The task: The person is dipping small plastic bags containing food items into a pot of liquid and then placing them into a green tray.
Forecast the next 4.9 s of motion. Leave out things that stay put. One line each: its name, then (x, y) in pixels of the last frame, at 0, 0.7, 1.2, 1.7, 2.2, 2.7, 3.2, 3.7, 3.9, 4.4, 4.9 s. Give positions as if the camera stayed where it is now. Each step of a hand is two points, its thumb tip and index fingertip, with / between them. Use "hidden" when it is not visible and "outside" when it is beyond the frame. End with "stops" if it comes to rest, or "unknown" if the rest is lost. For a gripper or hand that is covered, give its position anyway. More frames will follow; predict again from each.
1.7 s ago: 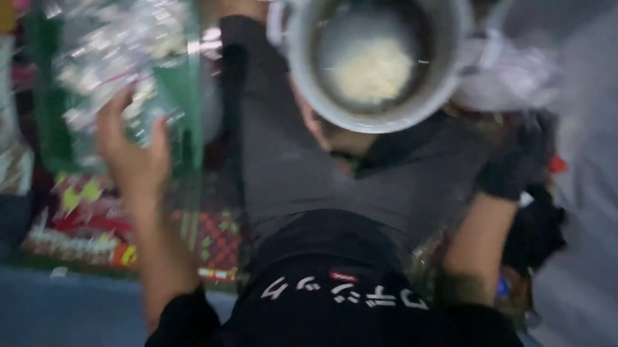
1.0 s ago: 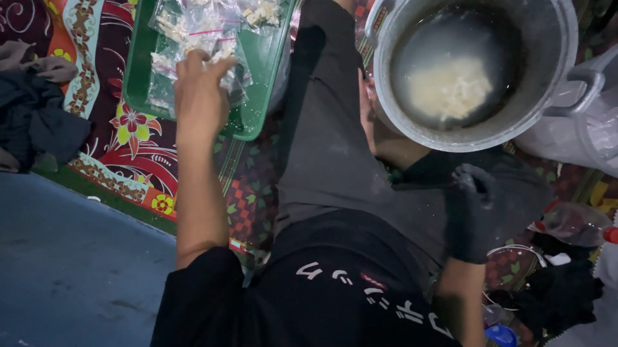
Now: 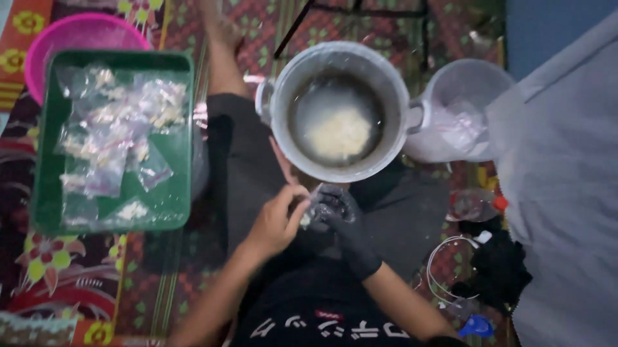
small clear zip bag of food: (313, 208) (324, 209) (326, 207) (316, 206) (319, 206) (335, 184) (350, 126) (352, 120) (362, 120) (492, 137) hidden
left hand: (306, 206)/(308, 193) (315, 212)/(318, 206) (322, 221)/(322, 220) (312, 214)/(310, 210) (308, 212)/(309, 206) (309, 207)/(304, 202) (313, 215)/(307, 212) (310, 215)/(307, 210) (306, 215)/(303, 209) (200, 188)/(195, 187) (90, 213)/(98, 195)
right hand: (322, 209)/(325, 192) (338, 213)/(338, 193) (329, 216)/(327, 209) (324, 221)/(324, 218) (335, 210)/(333, 192) (368, 179)/(368, 173) (364, 123)/(372, 112) (374, 116)/(383, 109) (386, 119)/(396, 110) (511, 154)/(513, 148) (508, 173)/(501, 162)

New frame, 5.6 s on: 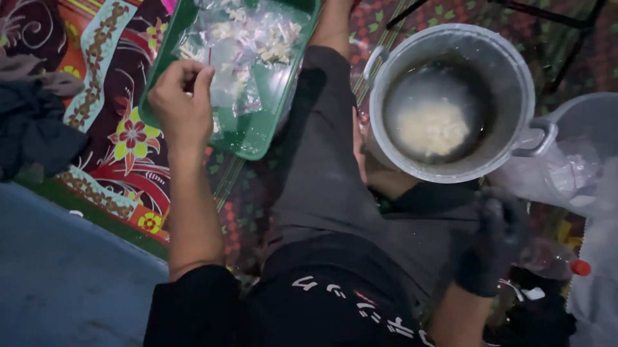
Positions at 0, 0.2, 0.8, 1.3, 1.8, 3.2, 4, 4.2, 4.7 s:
small clear zip bag of food: (220, 72) (254, 65) (372, 159) (395, 180) (392, 190) (482, 126) (461, 103) (466, 103) (448, 108)
small clear zip bag of food: (223, 94) (252, 89) (369, 192) (409, 206) (412, 210) (501, 140) hidden hidden hidden
left hand: (208, 72)/(208, 70) (257, 79)/(255, 84) (365, 158)/(361, 160) (378, 191)/(379, 190) (383, 199)/(381, 200) (398, 190)/(395, 180) (447, 112)/(455, 91) (464, 94)/(462, 90) (446, 89)/(452, 91)
right hand: (489, 209)/(492, 194) (417, 196)/(421, 177) (380, 187)/(378, 179) (392, 204)/(390, 197) (396, 203)/(395, 195) (501, 150)/(510, 146) (482, 102)/(487, 92) (480, 104)/(482, 92) (480, 107)/(474, 95)

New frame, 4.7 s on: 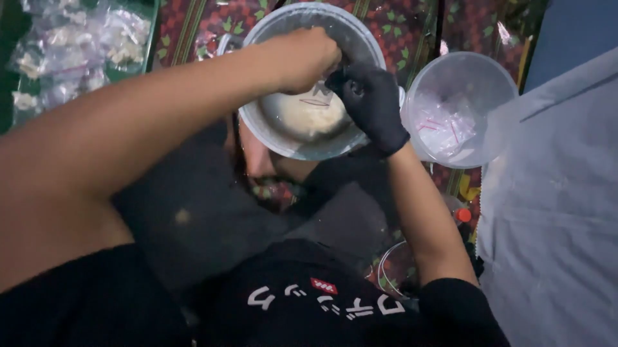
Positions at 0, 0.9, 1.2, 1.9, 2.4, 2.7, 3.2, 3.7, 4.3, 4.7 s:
small clear zip bag of food: (319, 93) (328, 87) (322, 86) (317, 95) (337, 86) (334, 84) (462, 117) hidden hidden hidden
small clear zip bag of food: hidden (364, 96) (358, 104) hidden hidden hidden hidden (426, 130) (405, 101) (407, 104)
left hand: (314, 73)/(320, 75) (323, 80)/(328, 73) (314, 85)/(313, 78) (314, 81)/(316, 71) (330, 72)/(341, 67) (341, 84)/(345, 71) (338, 99)/(342, 81) (402, 138)/(394, 114) (393, 80)/(389, 78) (396, 99)/(395, 100)
right hand: (345, 88)/(337, 77) (344, 93)/(351, 82) (336, 100)/(341, 93) (330, 96)/(330, 87) (332, 98)/(349, 71) (333, 93)/(340, 91) (459, 124)/(451, 126) (452, 136)/(451, 113) (410, 125)/(419, 119) (408, 113)/(411, 112)

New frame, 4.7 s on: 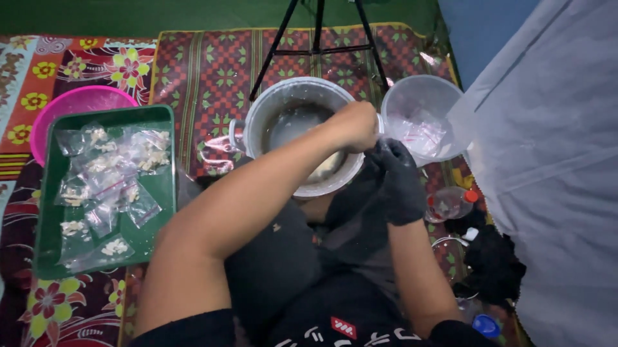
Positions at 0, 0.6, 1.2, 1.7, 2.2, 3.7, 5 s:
small clear zip bag of food: (379, 138) (381, 142) (366, 128) (348, 115) (326, 138) hidden hidden
small clear zip bag of food: (141, 206) (141, 206) (141, 206) (141, 206) (141, 206) (128, 216) (378, 148)
left hand: (369, 137)/(368, 138) (372, 143)/(370, 135) (353, 115)/(354, 112) (324, 117)/(331, 108) (312, 126)/(316, 115) (132, 242)/(124, 224) (375, 140)/(367, 147)
right hand: (382, 144)/(384, 142) (380, 150)/(382, 149) (384, 152)/(373, 141) (370, 131)/(368, 119) (339, 137)/(334, 124) (424, 187)/(418, 182) (391, 140)/(394, 140)

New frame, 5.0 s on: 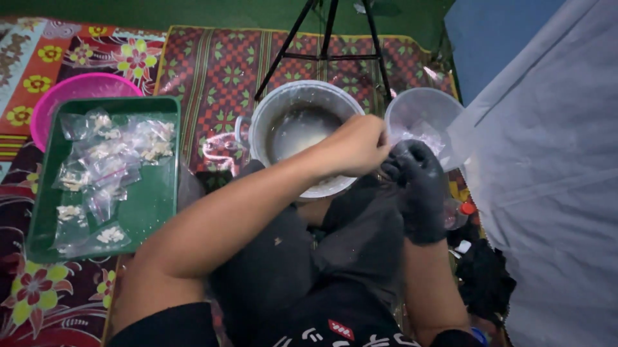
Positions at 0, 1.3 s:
small clear zip bag of food: (388, 156) (374, 139)
left hand: (387, 147)/(379, 154) (363, 133)/(366, 130)
right hand: (402, 149)/(404, 150) (391, 153)/(389, 140)

